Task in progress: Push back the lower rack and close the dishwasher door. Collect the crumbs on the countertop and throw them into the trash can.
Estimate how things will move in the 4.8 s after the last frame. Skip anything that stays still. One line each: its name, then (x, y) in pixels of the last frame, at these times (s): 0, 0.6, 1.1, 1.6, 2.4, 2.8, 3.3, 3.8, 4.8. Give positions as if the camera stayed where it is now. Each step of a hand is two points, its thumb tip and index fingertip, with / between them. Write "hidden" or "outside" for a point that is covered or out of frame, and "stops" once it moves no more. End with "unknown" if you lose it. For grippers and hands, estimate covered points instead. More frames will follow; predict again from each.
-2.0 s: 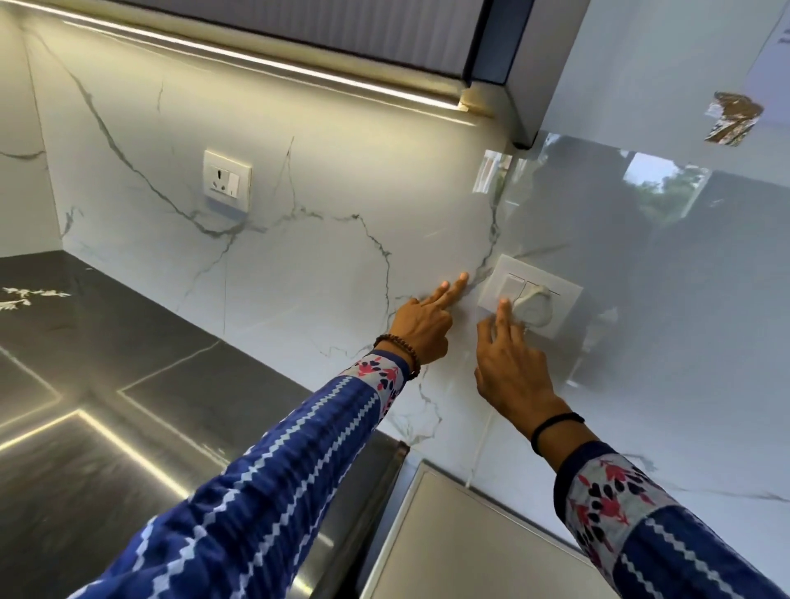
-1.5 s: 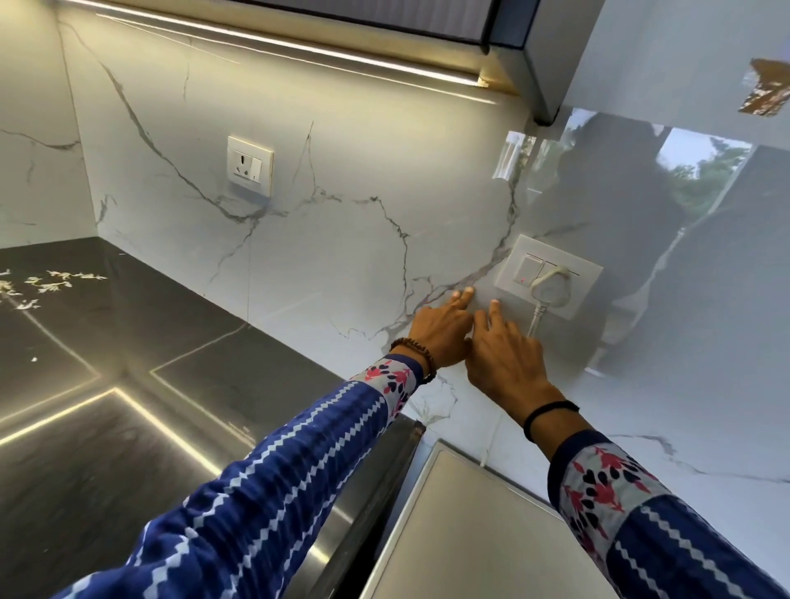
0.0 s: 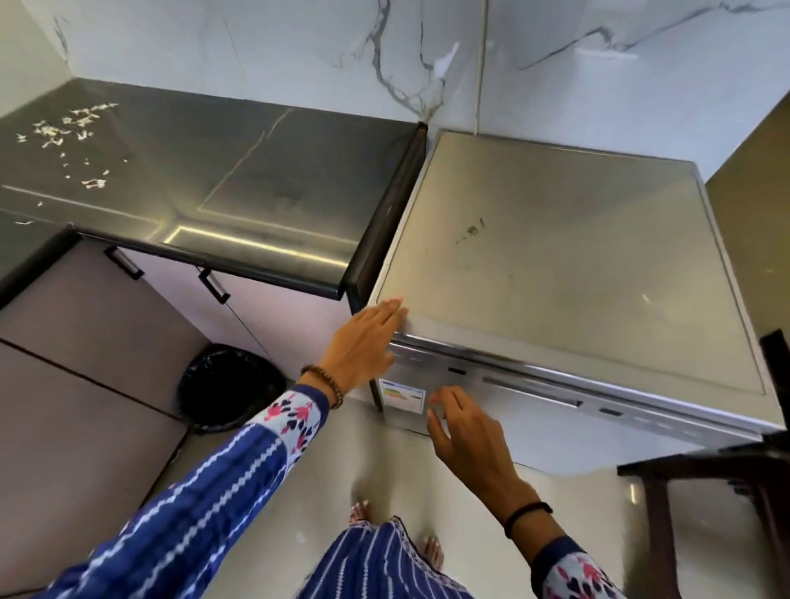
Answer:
left hand: (395, 349)/(406, 302) (379, 328)/(403, 294) (376, 325)/(400, 294) (387, 330)/(405, 293) (377, 333)/(401, 299) (375, 336)/(397, 300) (338, 385)/(347, 351) (264, 323)/(264, 297) (74, 217)/(68, 205)
right hand: (431, 417)/(434, 411) (382, 418)/(386, 386) (378, 425)/(387, 387) (385, 415)/(396, 372) (370, 407)/(390, 363) (363, 414)/(383, 370) (342, 407)/(357, 386) (266, 319)/(273, 302) (69, 193)/(73, 177)

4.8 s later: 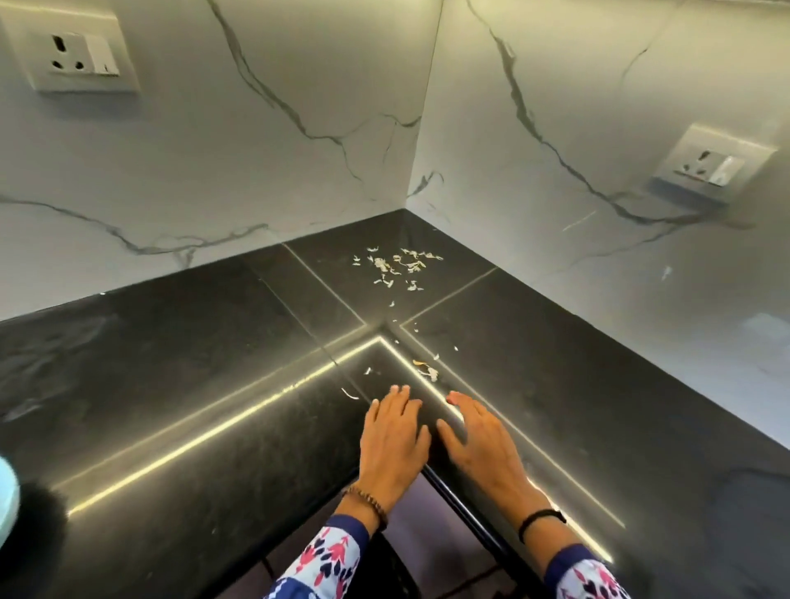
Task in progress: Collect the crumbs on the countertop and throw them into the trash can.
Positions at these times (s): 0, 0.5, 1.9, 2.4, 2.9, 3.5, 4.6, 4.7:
left hand: (424, 445)/(418, 418) (392, 393)/(376, 397) (407, 350)/(399, 324) (394, 308)/(395, 292) (387, 294)/(386, 277) (375, 253)/(356, 239) (377, 246)/(366, 230) (381, 249)/(372, 234)
right hand: (441, 423)/(446, 395) (410, 386)/(417, 358) (416, 347)/(439, 332) (401, 306)/(415, 293) (401, 286)/(409, 272) (411, 253)/(418, 241) (401, 250)/(403, 235) (395, 253)/(394, 238)

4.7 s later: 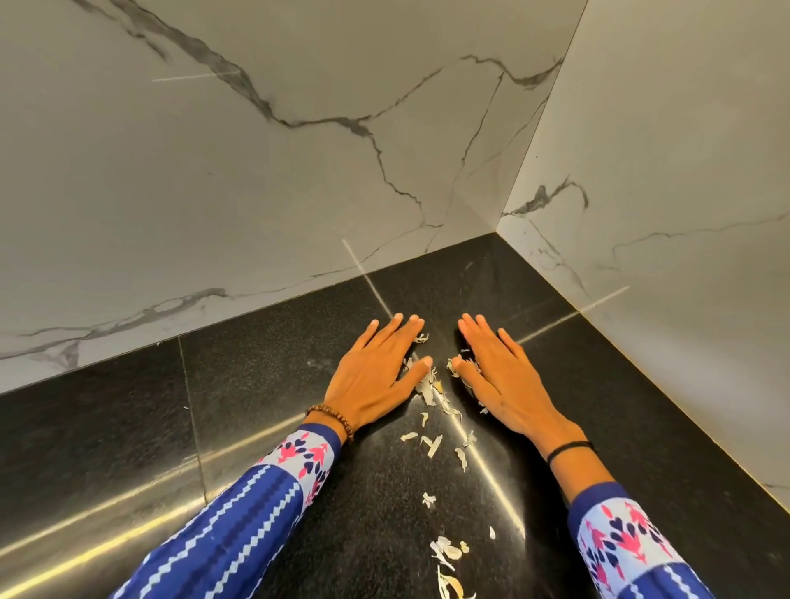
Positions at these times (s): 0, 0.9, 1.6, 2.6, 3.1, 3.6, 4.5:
pale garlic peel crumbs: (441, 388) (437, 550) (453, 580) outside outside outside outside
left hand: (429, 357)/(418, 313) (438, 554)/(439, 476) (404, 522)/(398, 459) (410, 585)/(420, 521) outside outside/(397, 567) outside
right hand: (457, 360)/(461, 320) (438, 562)/(439, 476) (462, 405)/(487, 360) outside/(474, 534) outside outside outside

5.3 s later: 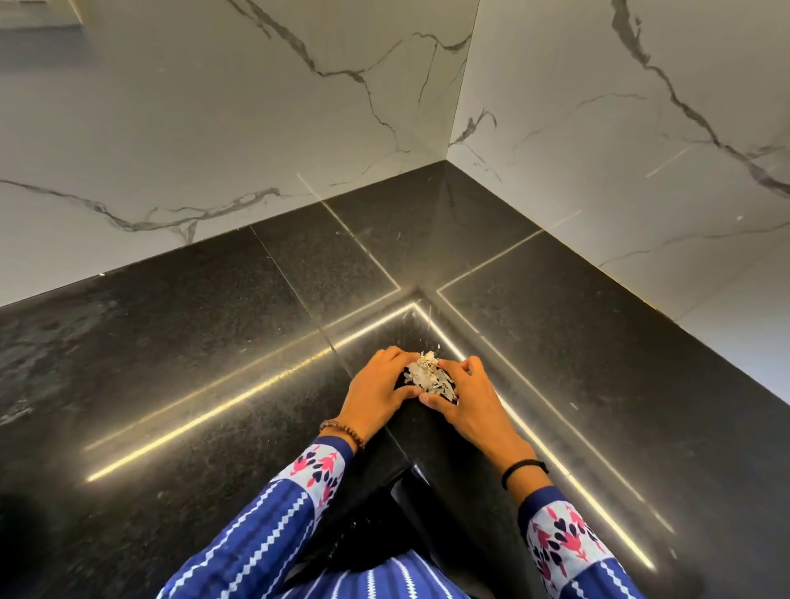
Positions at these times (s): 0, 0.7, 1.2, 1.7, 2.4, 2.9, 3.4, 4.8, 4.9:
pale garlic peel crumbs: (430, 377) (432, 375) (434, 397) (414, 564) outside (408, 488) (430, 369) stops
left hand: (422, 388)/(420, 354) (414, 377)/(416, 377) (427, 414)/(426, 407) (412, 590)/(415, 577) outside outside/(385, 579) outside/(410, 582) (413, 414)/(396, 365) (413, 410)/(392, 360)
right hand: (421, 397)/(435, 361) (451, 385)/(447, 379) (470, 436)/(471, 423) (428, 587)/(421, 569) outside (409, 595)/(403, 580) outside/(410, 588) (428, 416)/(447, 376) (430, 415)/(463, 379)

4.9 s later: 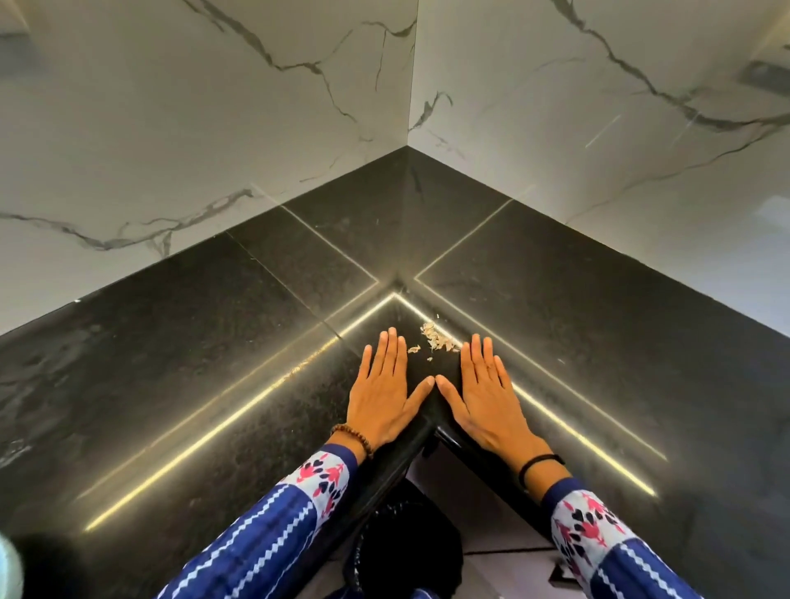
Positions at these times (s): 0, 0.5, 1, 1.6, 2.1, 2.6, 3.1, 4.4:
pale garlic peel crumbs: (436, 338) (436, 331) (439, 344) (456, 358) (460, 493) (443, 545) hidden (433, 358)
left hand: (427, 376)/(398, 334) (427, 339)/(429, 318) (430, 346)/(432, 347) (447, 361)/(447, 356) (447, 495)/(448, 487) (433, 550)/(437, 545) (402, 569)/(415, 554) (434, 427)/(427, 407)
right hand: (444, 378)/(468, 341) (435, 346)/(446, 318) (453, 356)/(446, 357) (456, 363)/(454, 357) (460, 499)/(455, 487) (441, 554)/(441, 545) (445, 564)/(436, 550) (442, 435)/(431, 394)

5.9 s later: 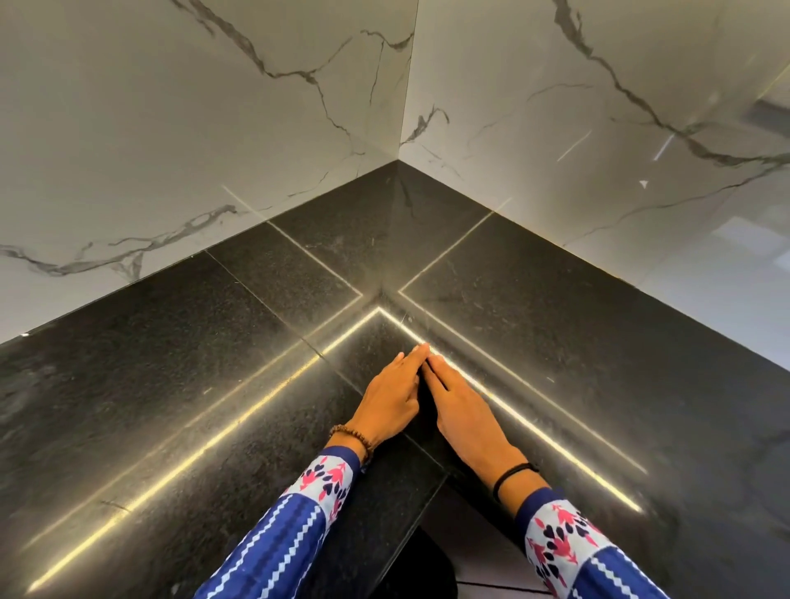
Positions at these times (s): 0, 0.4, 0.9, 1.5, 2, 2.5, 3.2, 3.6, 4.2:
left hand: (412, 379)/(425, 340) (414, 392)/(427, 363) (419, 412)/(435, 379) (462, 569)/(483, 521) outside/(423, 594) outside/(414, 597) outside/(474, 583) (490, 591)/(505, 558) (454, 442)/(444, 402)
right hand: (440, 398)/(424, 354) (453, 407)/(440, 399) (443, 397)/(443, 397) (494, 543)/(497, 536) outside outside (482, 598)/(472, 595) (512, 577)/(503, 575) (484, 442)/(471, 418)

